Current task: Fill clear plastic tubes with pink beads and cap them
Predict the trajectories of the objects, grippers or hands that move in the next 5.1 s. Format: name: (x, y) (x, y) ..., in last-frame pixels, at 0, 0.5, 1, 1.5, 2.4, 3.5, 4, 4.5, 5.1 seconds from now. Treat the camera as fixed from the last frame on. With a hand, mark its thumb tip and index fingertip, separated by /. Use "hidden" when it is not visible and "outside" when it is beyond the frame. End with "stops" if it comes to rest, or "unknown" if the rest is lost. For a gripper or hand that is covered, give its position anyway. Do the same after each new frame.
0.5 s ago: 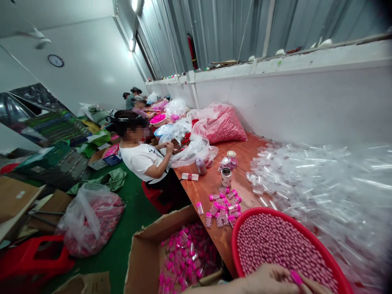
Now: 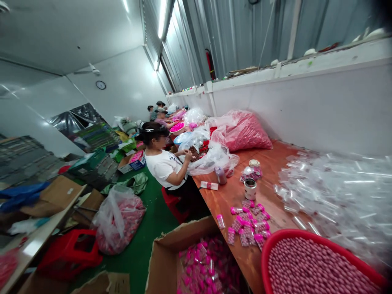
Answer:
clear plastic tube: hidden outside outside outside outside (256, 209) hidden hidden hidden
pink cap: hidden outside outside outside outside (260, 205) hidden hidden hidden

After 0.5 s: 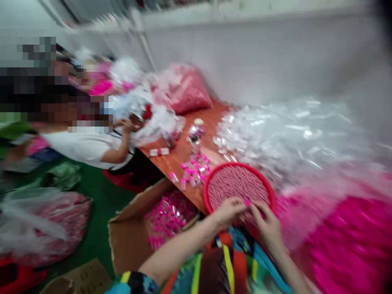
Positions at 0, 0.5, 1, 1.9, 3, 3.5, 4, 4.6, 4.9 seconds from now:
clear plastic tube: (244, 209) (252, 205) (249, 207) (250, 210) (200, 162) hidden hidden hidden hidden
pink cap: (247, 203) (255, 199) (252, 200) (251, 202) (203, 158) hidden hidden hidden hidden
handful of clear plastic tubes: hidden hidden hidden hidden hidden hidden (272, 148) (283, 138) (253, 173)
left hand: (252, 209)/(249, 212) (257, 206)/(259, 206) (254, 202)/(254, 203) (252, 207)/(255, 206) (205, 163)/(206, 161) (239, 155)/(236, 152) (264, 157)/(257, 152) (266, 161)/(262, 151) (239, 190)/(239, 178)
right hand: (253, 206)/(249, 205) (258, 203)/(254, 200) (253, 208)/(247, 198) (242, 211)/(247, 196) (247, 202)/(243, 198) (278, 180)/(276, 179) (264, 158)/(269, 162) (265, 165)/(264, 161) (244, 194)/(245, 187)

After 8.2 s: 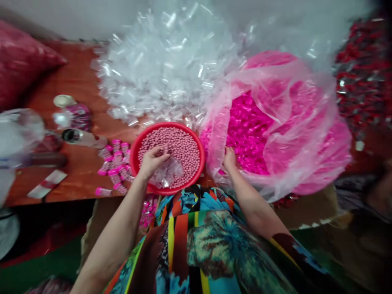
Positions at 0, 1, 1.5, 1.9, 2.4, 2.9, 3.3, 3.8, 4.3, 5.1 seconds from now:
clear plastic tube: (164, 150) (163, 175) (165, 176) (164, 177) (163, 177) (165, 180) (167, 182) (168, 179) (167, 180) (171, 181)
pink cap: hidden (168, 164) (168, 162) (173, 158) (163, 168) (165, 171) (167, 173) stops
left hand: (170, 156)/(166, 150) (158, 173)/(165, 165) (161, 175)/(169, 167) (160, 175)/(164, 171) (162, 175)/(168, 171) (163, 177)/(168, 173) (166, 178)/(170, 175) stops
right hand: (222, 149)/(220, 148) (174, 169)/(167, 164) (167, 161)/(168, 155) (170, 157)/(175, 151) (165, 170)/(161, 163) (170, 173)/(160, 170) (172, 175)/(163, 171) (170, 171)/(166, 170) (173, 178)/(164, 168) (172, 184)/(166, 165)

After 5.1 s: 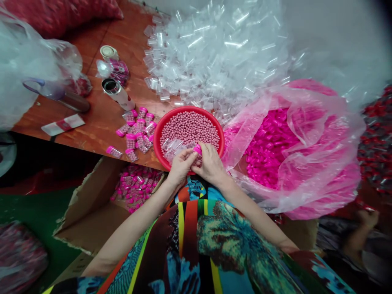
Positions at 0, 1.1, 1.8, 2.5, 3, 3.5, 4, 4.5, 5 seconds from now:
clear plastic tube: (197, 158) (197, 161) (199, 159) (198, 161) (195, 163) (197, 164) (161, 144) hidden hidden
pink cap: (198, 149) (198, 152) (198, 150) (200, 153) (195, 154) (196, 156) (163, 138) hidden hidden
clear plastic tube: hidden hidden hidden hidden hidden hidden (193, 152) (175, 145) (177, 146)
left hand: (201, 153)/(198, 151) (199, 156)/(200, 156) (198, 151)/(198, 154) (200, 155)/(201, 158) (198, 156)/(199, 161) (202, 159)/(203, 160) (165, 142)/(166, 138) (166, 147)/(170, 142) (177, 149)/(177, 145)
right hand: (194, 162)/(196, 142) (192, 164)/(196, 148) (191, 164)/(196, 145) (201, 155)/(196, 149) (190, 169)/(192, 150) (193, 166)/(195, 157) (191, 158)/(194, 143) (177, 147)/(180, 142) (180, 147)/(178, 146)

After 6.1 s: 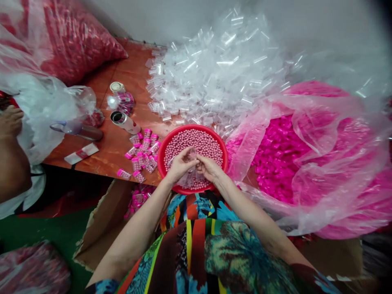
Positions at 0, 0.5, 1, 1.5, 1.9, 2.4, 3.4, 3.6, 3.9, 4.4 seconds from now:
clear plastic tube: (192, 156) (183, 145) (191, 151) (197, 154) (209, 169) (209, 168) (196, 172) (196, 173) stops
pink cap: hidden hidden hidden hidden hidden (229, 161) (206, 160) (200, 166) (198, 166) (196, 167)
left hand: (198, 161)/(195, 149) (183, 149)/(188, 150) (198, 154)/(197, 147) (198, 153)/(199, 147) (210, 163)/(209, 159) (207, 160)/(213, 162) (195, 167)/(200, 165) (195, 168)/(199, 165) (191, 168)/(194, 166) (198, 173)/(199, 170)
right hand: (194, 155)/(197, 161) (217, 157)/(216, 162) (237, 169)/(235, 171) (257, 165)/(254, 166) (249, 165)/(248, 166) (236, 168)/(233, 165) (205, 162)/(202, 156) (203, 165)/(196, 162) (201, 169)/(195, 164) (200, 169)/(193, 166)

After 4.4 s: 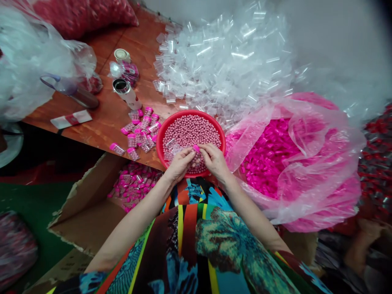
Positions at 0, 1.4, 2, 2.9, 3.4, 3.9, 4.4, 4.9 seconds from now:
clear plastic tube: (194, 155) (199, 162) (196, 163) (159, 133) hidden hidden hidden hidden
clear plastic tube: hidden hidden hidden (189, 147) (195, 148) (191, 136) (197, 137) (204, 150)
left hand: (198, 153)/(199, 152) (203, 156)/(201, 160) (202, 158)/(198, 161) (167, 137)/(168, 130) (195, 152)/(197, 148) (190, 140)/(194, 142) (201, 141)/(198, 132) (204, 150)/(206, 146)
right hand: (201, 150)/(194, 147) (192, 165)/(196, 150) (191, 166)/(194, 155) (193, 147)/(189, 145) (199, 145)/(201, 154) (209, 151)/(205, 153) (252, 167)/(246, 167) (246, 167)/(245, 168)

